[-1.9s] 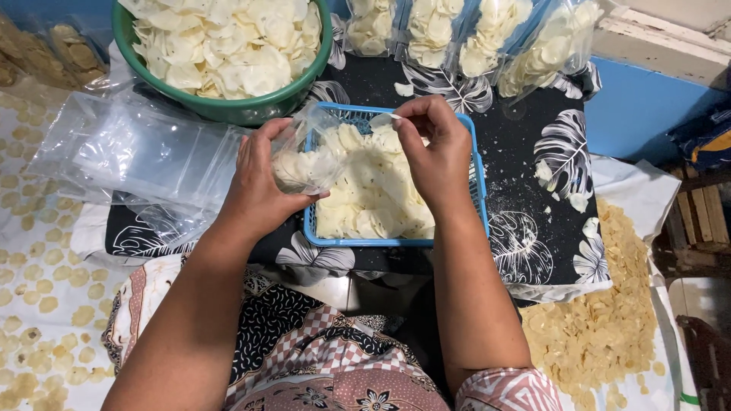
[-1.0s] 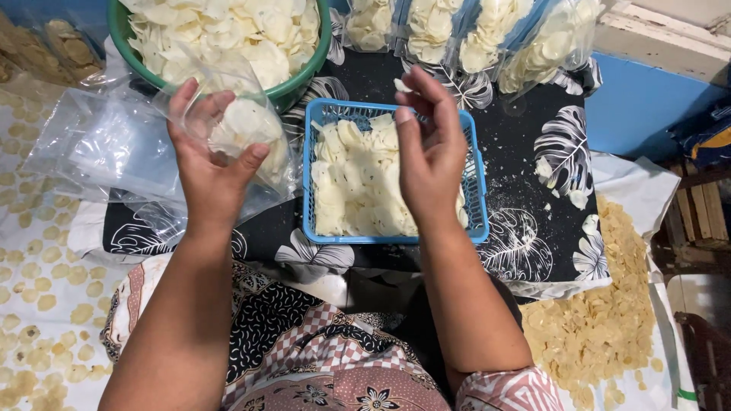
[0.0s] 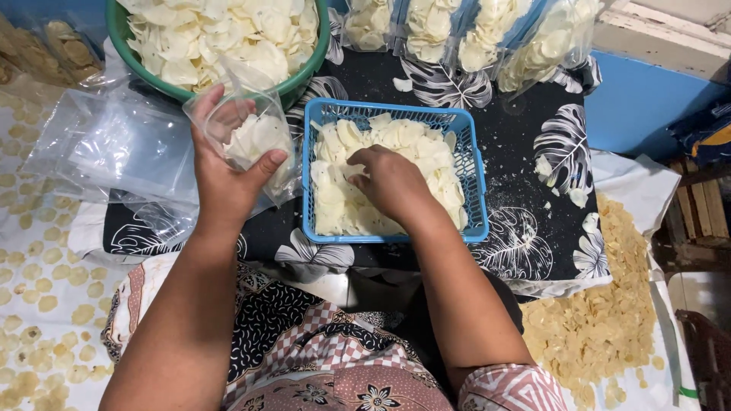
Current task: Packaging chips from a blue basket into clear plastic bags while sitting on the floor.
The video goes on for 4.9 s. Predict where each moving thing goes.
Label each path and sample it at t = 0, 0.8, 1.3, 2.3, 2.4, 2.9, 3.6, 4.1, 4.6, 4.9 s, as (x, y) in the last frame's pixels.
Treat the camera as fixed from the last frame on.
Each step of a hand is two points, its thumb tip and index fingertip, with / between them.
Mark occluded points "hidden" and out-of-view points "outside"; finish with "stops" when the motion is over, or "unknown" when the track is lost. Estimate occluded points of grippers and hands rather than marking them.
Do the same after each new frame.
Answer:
clear plastic bag of chips: (251, 137) (299, 156) (300, 157) (303, 155) (305, 158) (305, 162) (300, 156) (304, 159) (316, 170) (310, 163)
left hand: (290, 154)/(216, 90) (328, 195)/(279, 107) (327, 194)/(279, 110) (328, 192)/(281, 109) (331, 194)/(286, 110) (334, 196)/(289, 111) (328, 191)/(278, 109) (332, 194)/(285, 111) (338, 203)/(304, 123) (337, 196)/(294, 114)
right hand: (355, 183)/(351, 166) (368, 129)/(365, 125) (383, 126)/(372, 123) (390, 143)/(393, 140) (396, 116)/(399, 118) (377, 135)/(367, 126) (422, 178)/(421, 174) (434, 151)/(423, 139) (361, 168)/(357, 162) (365, 154)/(345, 150)

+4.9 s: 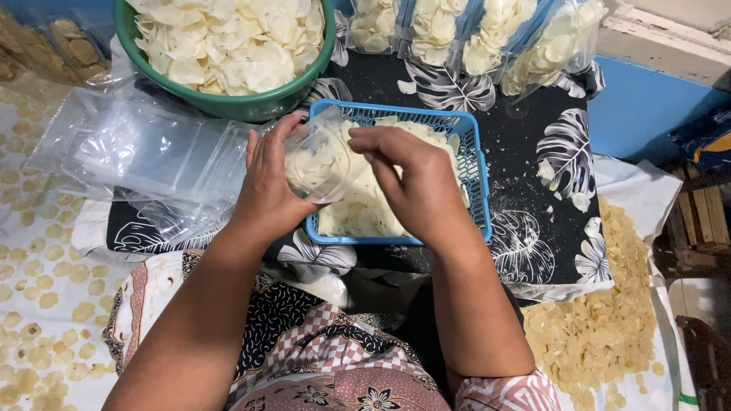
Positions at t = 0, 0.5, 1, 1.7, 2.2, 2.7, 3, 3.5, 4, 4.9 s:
clear plastic bag of chips: (315, 162) (276, 170) (273, 161) (242, 153) (302, 191) (282, 217) (269, 224) (248, 164) (278, 165) (278, 138)
left hand: (341, 195)/(300, 114) (284, 214)/(285, 146) (231, 148)/(244, 98) (264, 166)/(216, 96) (323, 217)/(312, 136) (303, 192)/(297, 192) (277, 172)/(284, 176) (166, 159)/(182, 97) (303, 209)/(229, 83) (322, 159)/(229, 78)
right hand: (371, 154)/(351, 149) (333, 161)/(324, 108) (325, 156)/(323, 153) (302, 187)/(281, 156) (339, 187)/(343, 188) (347, 216)/(323, 213) (324, 214)/(301, 224) (294, 171)/(316, 180) (316, 163)/(317, 170) (389, 204)/(382, 174)

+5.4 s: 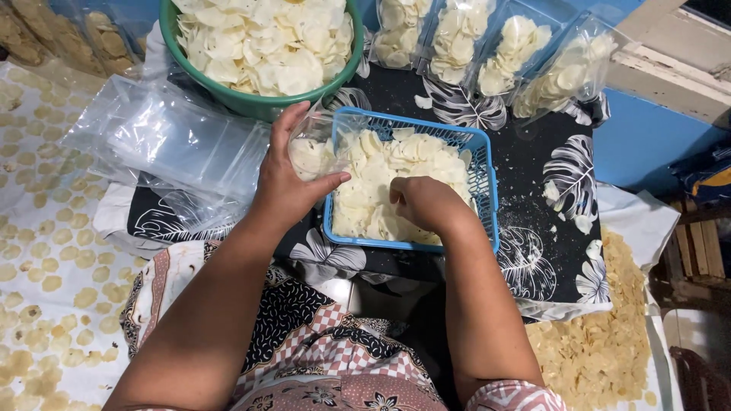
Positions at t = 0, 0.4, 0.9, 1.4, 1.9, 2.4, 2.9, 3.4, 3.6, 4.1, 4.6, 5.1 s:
clear plastic bag of chips: (319, 151) (324, 155) (326, 158) (324, 156) (324, 157) (325, 162) (326, 159) (323, 158) (325, 159) (325, 156) (326, 158) (332, 163)
pale round chip: hidden hidden hidden hidden hidden hidden hidden hidden hidden hidden (410, 173) (361, 150)
left hand: (349, 178)/(303, 104) (352, 189)/(308, 109) (352, 192)/(310, 111) (352, 190)/(306, 109) (351, 192)/(310, 110) (352, 193)/(312, 110) (350, 192)/(309, 110) (348, 193)/(305, 110) (349, 193)/(307, 109) (349, 191)/(307, 109) (351, 191)/(307, 108) (355, 198)/(319, 111)
right hand: (403, 208)/(398, 203) (404, 144)/(410, 138) (406, 155)/(403, 149) (377, 188)/(368, 176) (409, 145)/(410, 141) (398, 139)/(387, 128) (428, 179)/(449, 158) (410, 172)/(398, 152) (437, 197)/(440, 168) (421, 212)/(417, 183) (422, 169)/(420, 169) (373, 161)/(373, 162)

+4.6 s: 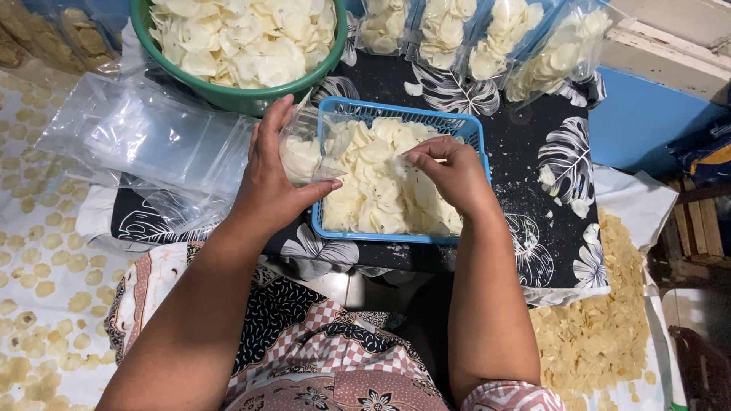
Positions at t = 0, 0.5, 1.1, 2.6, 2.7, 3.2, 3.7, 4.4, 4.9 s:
clear plastic bag of chips: (311, 151) (317, 156) (312, 157) (279, 137) (284, 136) (291, 141) (312, 156) (324, 162) (282, 137)
pale round chip: (401, 162) (342, 142) hidden hidden hidden hidden hidden hidden hidden
left hand: (339, 184)/(287, 99) (343, 191)/(299, 102) (342, 190)/(295, 100) (327, 167)/(238, 85) (334, 163)/(243, 88) (332, 173)/(255, 91) (340, 194)/(292, 101) (343, 203)/(310, 111) (317, 168)/(237, 86)
right hand: (413, 158)/(411, 157) (356, 153)/(356, 154) (407, 180)/(401, 166) (459, 118)/(432, 114) (459, 119)/(433, 113) (387, 162)/(380, 159) (414, 123)/(416, 120) (357, 168)/(352, 168) (432, 137)/(429, 130)

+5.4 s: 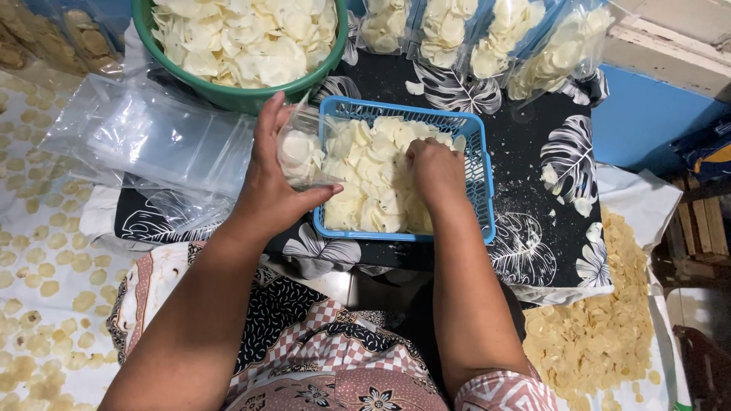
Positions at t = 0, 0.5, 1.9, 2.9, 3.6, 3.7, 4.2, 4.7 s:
clear plastic bag of chips: (305, 148) (323, 160) (326, 163) (307, 151) (325, 161) (326, 162) (299, 144) (305, 145)
pale round chip: hidden hidden hidden hidden (377, 146) (362, 157) hidden hidden
left hand: (336, 189)/(275, 97) (344, 204)/(304, 109) (344, 206)/(310, 113) (331, 186)/(270, 97) (342, 202)/(303, 117) (344, 204)/(308, 119) (336, 181)/(265, 93) (332, 184)/(275, 96)
right hand: (412, 159)/(413, 161) (365, 156)/(363, 153) (393, 168)/(375, 158) (427, 159)/(421, 150) (377, 168)/(371, 160) (371, 170)/(365, 162) (419, 146)/(415, 138) (410, 182)/(417, 154)

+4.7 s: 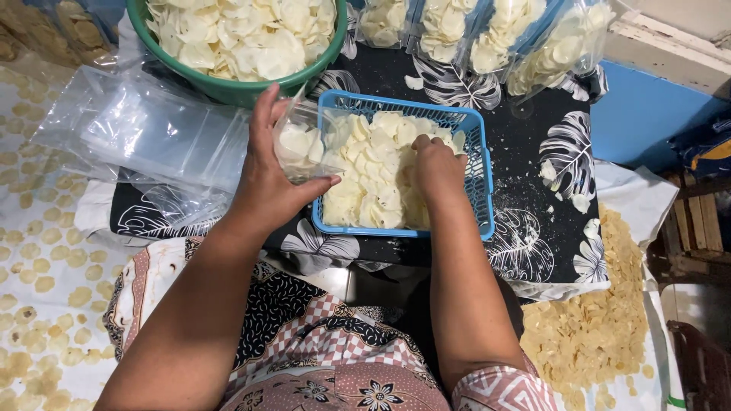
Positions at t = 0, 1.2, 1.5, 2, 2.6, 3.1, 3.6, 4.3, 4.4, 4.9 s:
clear plastic bag of chips: (304, 139) (299, 138) (309, 145) (304, 142) (320, 151) (301, 144) (290, 134) (242, 201) (244, 200) (251, 133)
left hand: (331, 180)/(273, 90) (335, 178)/(259, 84) (338, 183)/(281, 93) (332, 182)/(272, 90) (344, 197)/(299, 102) (337, 180)/(268, 88) (326, 169)/(247, 84) (145, 235)/(223, 81) (175, 227)/(232, 84) (286, 155)/(174, 75)
right hand: (408, 178)/(416, 149) (451, 120)/(448, 112) (459, 130)/(455, 122) (413, 172)/(416, 160) (386, 155)/(389, 150) (375, 151)/(362, 138) (390, 152)/(373, 130) (386, 194)/(384, 164) (390, 195)/(386, 166) (429, 150)/(425, 142)

